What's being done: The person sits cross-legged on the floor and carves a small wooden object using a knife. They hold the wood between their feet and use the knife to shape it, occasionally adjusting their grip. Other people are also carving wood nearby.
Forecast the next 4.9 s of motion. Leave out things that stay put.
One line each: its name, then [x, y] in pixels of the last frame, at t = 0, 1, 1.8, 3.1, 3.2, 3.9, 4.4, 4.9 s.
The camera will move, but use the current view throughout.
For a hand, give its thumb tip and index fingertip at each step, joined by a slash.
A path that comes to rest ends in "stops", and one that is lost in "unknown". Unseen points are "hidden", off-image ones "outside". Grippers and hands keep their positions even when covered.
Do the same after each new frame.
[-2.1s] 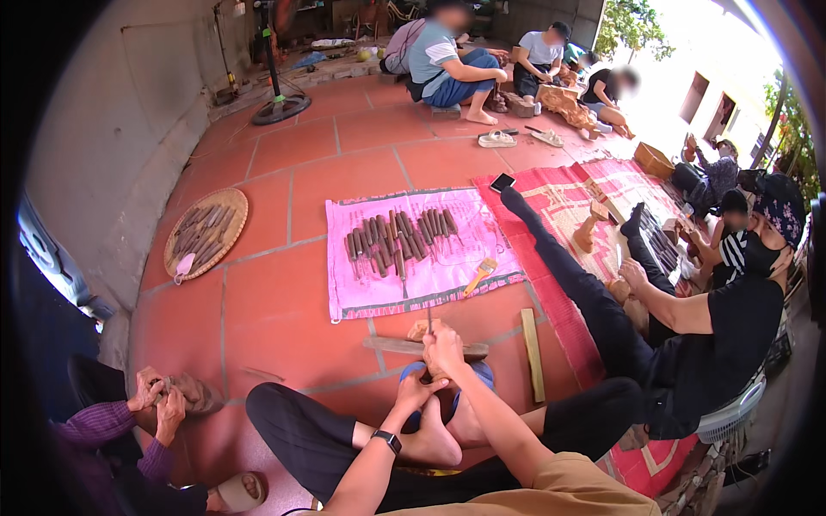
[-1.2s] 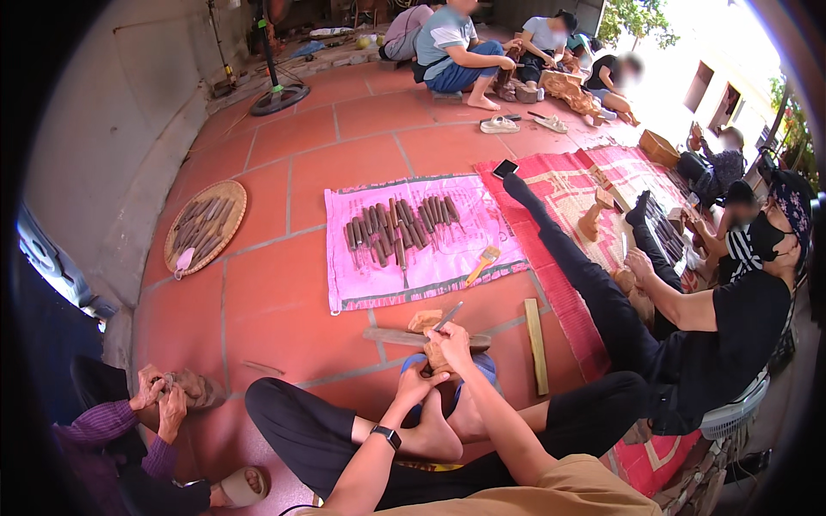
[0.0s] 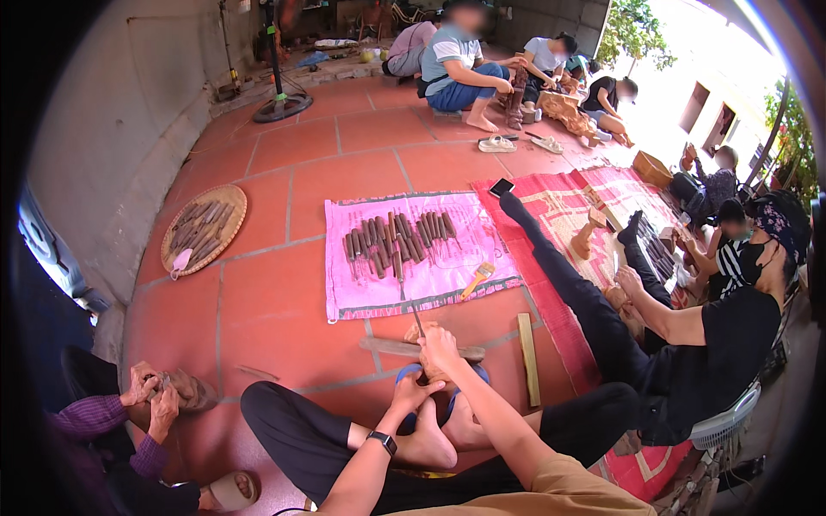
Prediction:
thin metal carving knife: [419, 325] [417, 328] [419, 331] [431, 325] [422, 331] [427, 331] [431, 320] [448, 322]

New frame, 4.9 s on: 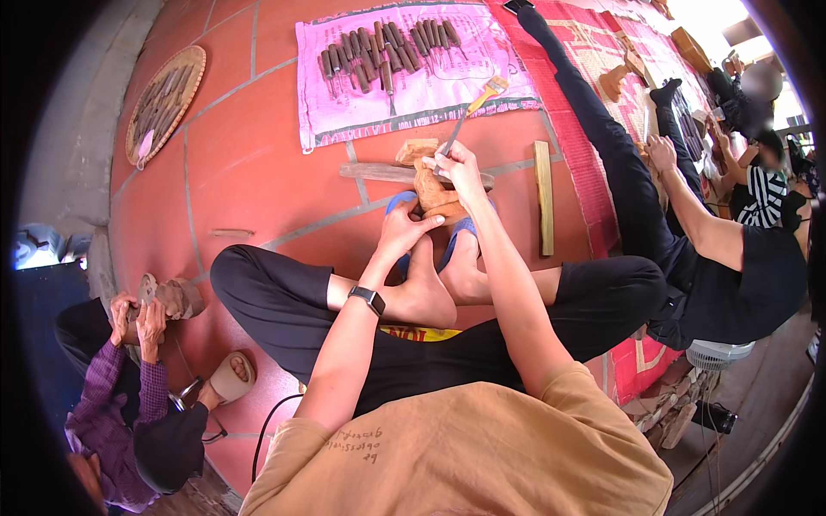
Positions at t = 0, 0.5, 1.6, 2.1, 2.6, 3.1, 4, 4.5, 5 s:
thin metal carving knife: [450, 141] [438, 138] [429, 135] [418, 142] [415, 131] [423, 142] [421, 136] [413, 141] [416, 140]
right hand: [435, 154]/[437, 154] [425, 162]/[426, 159] [423, 155]/[426, 155] [422, 159]/[425, 157] [420, 152]/[420, 150] [425, 161]/[425, 158] [423, 153]/[424, 152] [416, 162]/[416, 157] [417, 157]/[418, 152]

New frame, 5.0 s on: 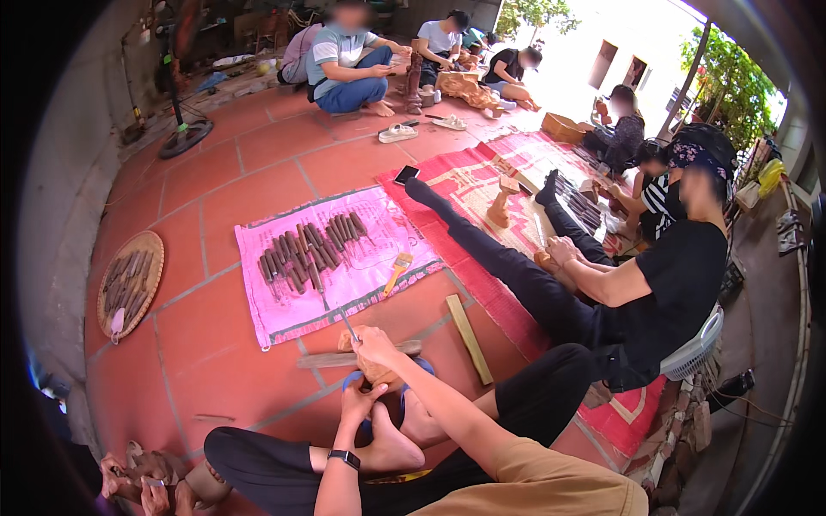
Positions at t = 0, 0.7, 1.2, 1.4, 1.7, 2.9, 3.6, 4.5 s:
thin metal carving knife: [350, 328] [344, 334] [342, 331] [339, 342] [337, 346] [344, 332] [342, 328] [370, 328]
right hand: [355, 341]/[354, 338] [354, 348]/[355, 348] [354, 346]/[353, 345] [352, 352]/[351, 351] [351, 356]/[350, 354] [353, 343]/[351, 340] [356, 345]/[353, 341] [358, 346]/[367, 347]

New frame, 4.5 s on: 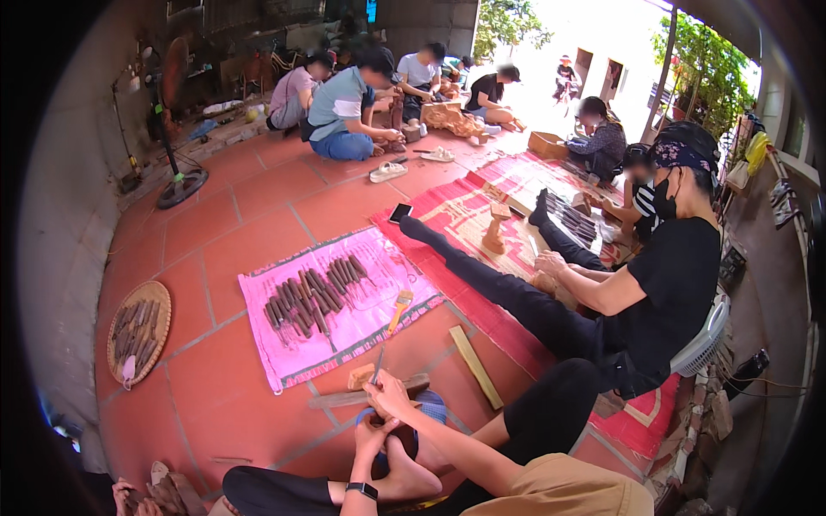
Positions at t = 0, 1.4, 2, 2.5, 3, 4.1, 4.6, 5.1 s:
left hand: [397, 421]/[383, 418] [393, 416]/[378, 400] [393, 417]/[378, 402] [395, 416]/[378, 400] [401, 422]/[369, 399] stops

